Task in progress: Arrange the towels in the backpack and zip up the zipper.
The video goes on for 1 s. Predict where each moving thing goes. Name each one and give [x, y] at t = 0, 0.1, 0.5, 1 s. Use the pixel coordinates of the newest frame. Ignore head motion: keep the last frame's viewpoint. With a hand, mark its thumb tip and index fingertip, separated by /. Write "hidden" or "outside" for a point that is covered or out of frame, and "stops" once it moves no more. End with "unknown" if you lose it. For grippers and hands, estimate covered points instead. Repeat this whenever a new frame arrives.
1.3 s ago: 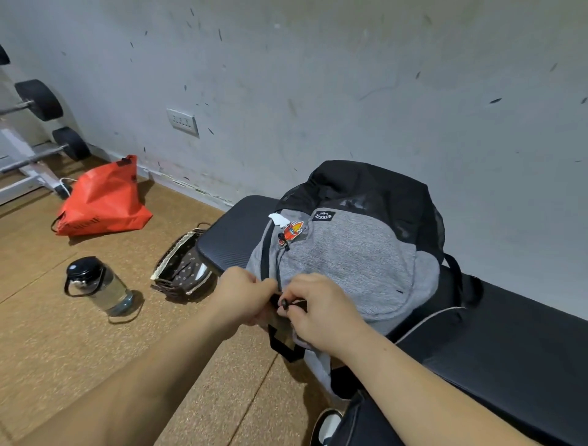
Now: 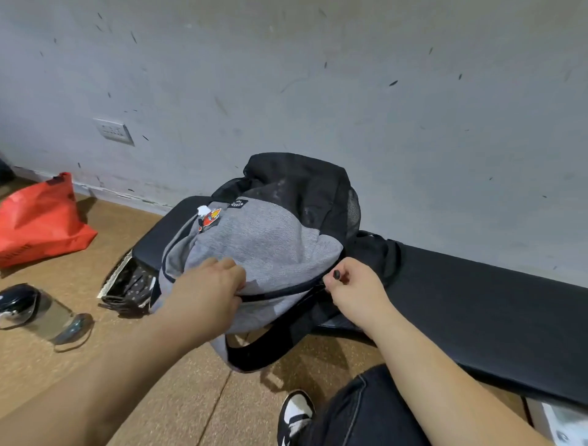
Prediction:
left hand: [243, 292]/[241, 286] [287, 298]/[280, 288] [319, 276]/[307, 274] [313, 294]/[310, 258]
right hand: [329, 279]/[336, 286] [325, 279]/[331, 284] [348, 275]/[345, 276] [345, 236]/[348, 231]

